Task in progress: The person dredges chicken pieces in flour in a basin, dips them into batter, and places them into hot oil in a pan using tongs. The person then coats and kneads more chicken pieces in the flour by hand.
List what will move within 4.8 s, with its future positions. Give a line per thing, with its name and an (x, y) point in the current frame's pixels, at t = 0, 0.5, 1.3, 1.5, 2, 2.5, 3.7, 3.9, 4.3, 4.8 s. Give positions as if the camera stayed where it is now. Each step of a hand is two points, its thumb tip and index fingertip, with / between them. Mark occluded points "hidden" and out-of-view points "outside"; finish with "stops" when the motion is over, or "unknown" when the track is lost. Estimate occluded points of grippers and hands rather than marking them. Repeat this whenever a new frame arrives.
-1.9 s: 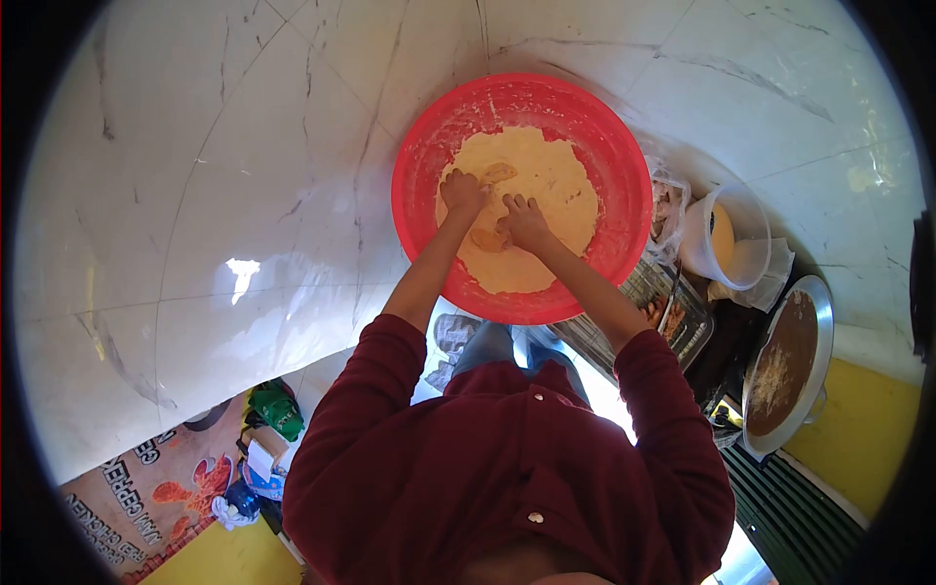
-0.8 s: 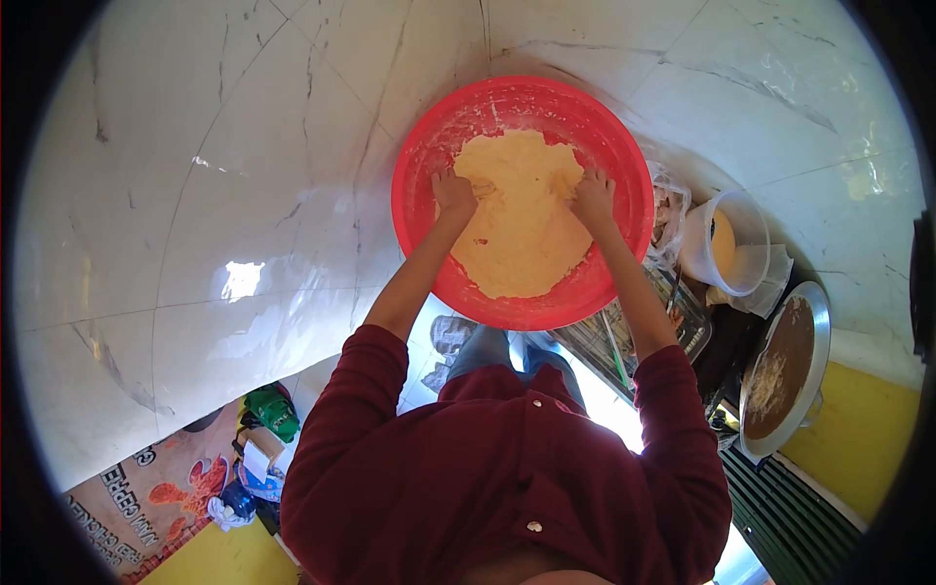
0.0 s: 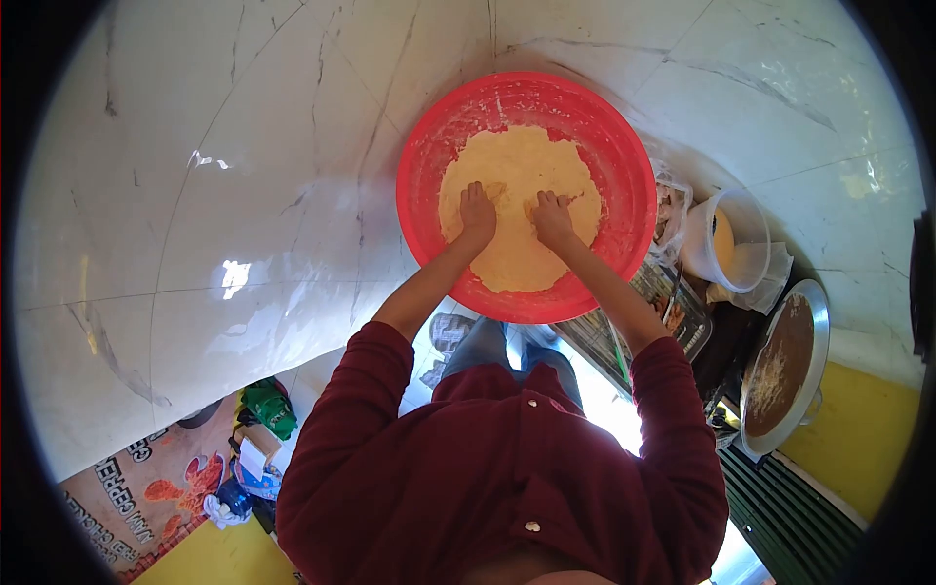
flour-coated chicken piece: (493, 192) (503, 234) hidden hidden hidden hidden hidden hidden hidden hidden
flour-coated chicken piece: (532, 208) (522, 237) hidden hidden hidden hidden hidden hidden hidden hidden
left hand: (482, 207)/(477, 202) (489, 236)/(480, 227) (503, 257)/(492, 241) (476, 219)/(469, 211) (478, 216)/(476, 203) (466, 192)/(465, 188) (485, 241)/(469, 227) (504, 250)/(489, 225) (515, 265)/(503, 238) (465, 228)/(458, 217)
right hand: (545, 225)/(543, 215) (538, 254)/(540, 245) (525, 280)/(532, 270) (548, 233)/(554, 228) (558, 242)/(566, 219) (567, 182)/(580, 176) (567, 247)/(579, 240) (565, 237)/(575, 223) (536, 255)/(551, 242) (579, 224)/(586, 210)

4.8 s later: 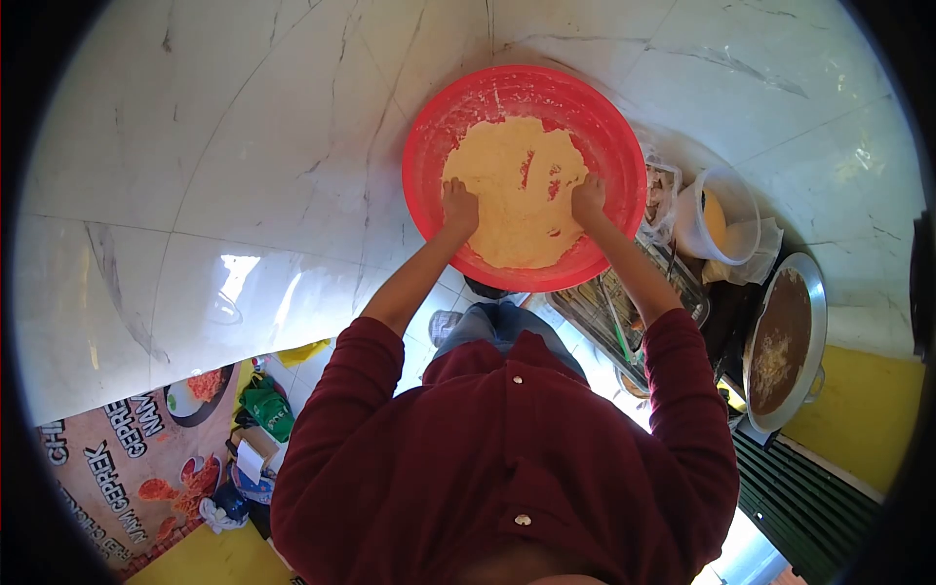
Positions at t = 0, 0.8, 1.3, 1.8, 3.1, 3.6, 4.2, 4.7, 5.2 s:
left hand: (466, 210)/(459, 200) (486, 212)/(468, 199) (495, 209)/(483, 196) (498, 207)/(492, 199) (490, 224)/(481, 208) (487, 208)/(473, 204) (497, 211)/(488, 203) (458, 180)/(457, 175) (494, 230)/(491, 221)
right hand: (574, 206)/(581, 193) (558, 190)/(572, 185) (547, 219)/(557, 198) (541, 209)/(542, 204) (551, 224)/(558, 208) (550, 201)/(552, 205) (513, 208)/(535, 197) (576, 187)/(580, 180) (536, 235)/(537, 227)

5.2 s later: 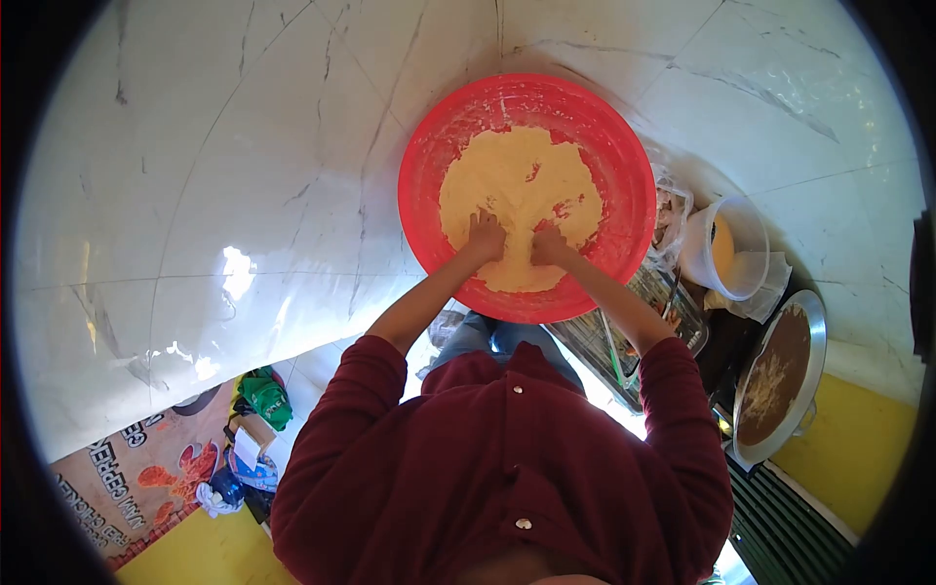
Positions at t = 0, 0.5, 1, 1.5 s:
left hand: (493, 249)/(491, 238) (490, 214)/(467, 210) (509, 224)/(493, 210) (460, 199)/(452, 181)
right hand: (537, 253)/(538, 244) (560, 223)/(571, 210) (539, 250)/(557, 230) (587, 203)/(594, 190)

